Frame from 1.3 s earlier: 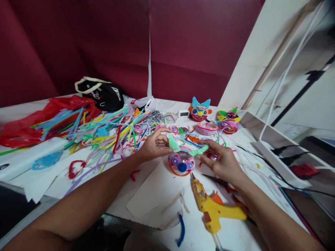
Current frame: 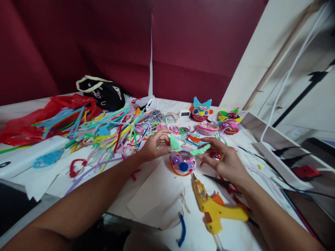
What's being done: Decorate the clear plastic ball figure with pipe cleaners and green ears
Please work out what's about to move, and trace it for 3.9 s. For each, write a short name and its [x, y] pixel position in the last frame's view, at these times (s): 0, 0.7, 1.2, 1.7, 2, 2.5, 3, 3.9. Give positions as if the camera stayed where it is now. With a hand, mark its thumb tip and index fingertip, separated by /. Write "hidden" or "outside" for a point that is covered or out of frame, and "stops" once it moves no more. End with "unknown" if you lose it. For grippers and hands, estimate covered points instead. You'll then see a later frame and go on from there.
left hand: [173, 152]/[172, 136] [173, 152]/[172, 135] [173, 151]/[174, 140] [170, 150]/[174, 140] [170, 152]/[175, 140] [170, 148]/[174, 137] [172, 147]/[170, 144] [171, 145]/[173, 137]
right hand: [199, 156]/[199, 141] [208, 153]/[205, 137] [214, 149]/[212, 133] [230, 165]/[222, 153] [221, 171]/[213, 164] [241, 216]/[213, 203] [232, 215]/[215, 201] [228, 213]/[210, 199]

